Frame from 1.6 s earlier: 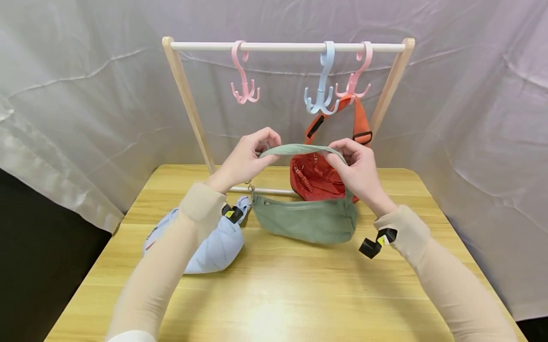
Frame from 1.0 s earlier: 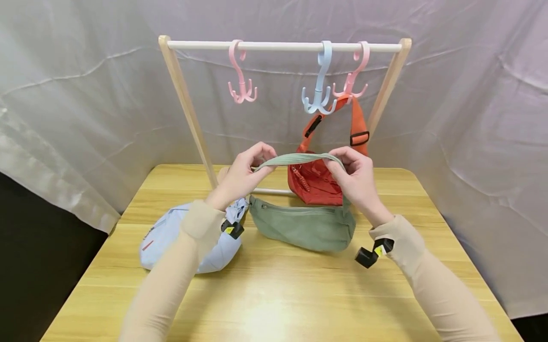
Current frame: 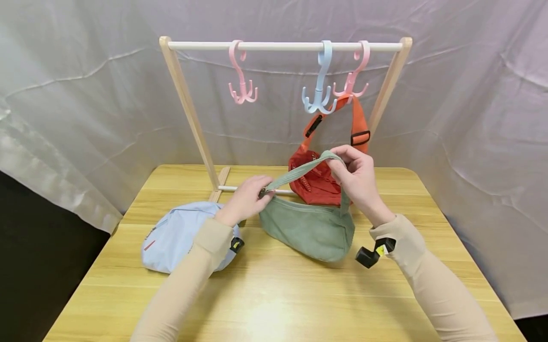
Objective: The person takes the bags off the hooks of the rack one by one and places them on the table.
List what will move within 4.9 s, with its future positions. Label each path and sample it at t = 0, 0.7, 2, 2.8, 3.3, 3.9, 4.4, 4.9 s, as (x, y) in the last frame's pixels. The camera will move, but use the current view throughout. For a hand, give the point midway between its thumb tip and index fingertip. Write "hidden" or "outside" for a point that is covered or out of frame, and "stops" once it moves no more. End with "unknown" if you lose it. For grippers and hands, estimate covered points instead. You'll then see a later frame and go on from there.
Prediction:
green shoulder bag: (308, 230) (308, 229) (303, 231) (291, 214) (291, 212) (292, 212) stops
left hand: (277, 191) (275, 196) (271, 205) (257, 190) (254, 190) (257, 189) (256, 185) (255, 180)
right hand: (329, 159) (335, 161) (340, 159) (343, 202) (337, 191) (340, 186) (334, 191) (333, 191)

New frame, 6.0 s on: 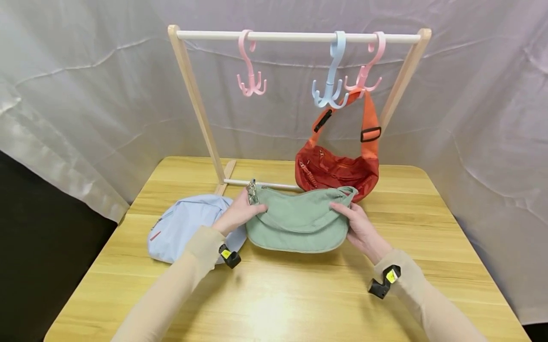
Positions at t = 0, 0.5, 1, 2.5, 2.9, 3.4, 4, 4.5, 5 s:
green shoulder bag: (298, 222) (299, 235) (300, 241) (300, 246) (300, 243) stops
left hand: (264, 197) (265, 212) (266, 216) (267, 220) (269, 218) (262, 224) (264, 202) (279, 177) (302, 151)
right hand: (331, 200) (332, 209) (330, 221) (339, 232) (338, 233) (338, 228) (342, 215) (355, 201) (371, 166)

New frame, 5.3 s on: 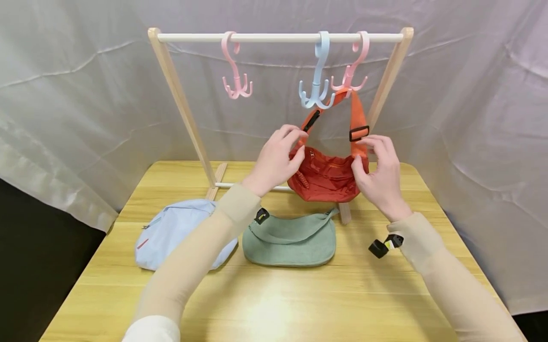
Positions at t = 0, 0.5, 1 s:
left hand: (306, 142) (314, 137) (320, 140)
right hand: (360, 149) (349, 133) (347, 128)

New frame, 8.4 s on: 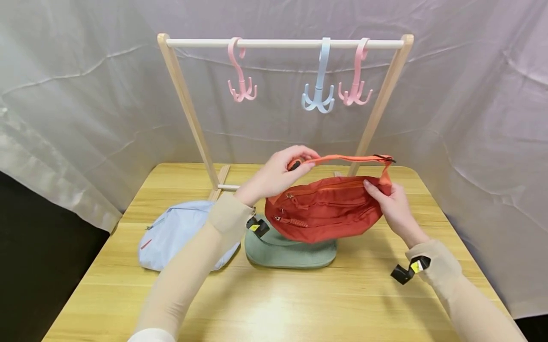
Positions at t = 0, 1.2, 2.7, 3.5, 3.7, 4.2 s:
red bag with orange strap: (325, 210) (333, 204) (344, 212) (384, 223) (387, 226) (382, 230)
left hand: (319, 162) (294, 197) (310, 202) (348, 209) (351, 214) (342, 212)
right hand: (365, 184) (370, 171) unknown

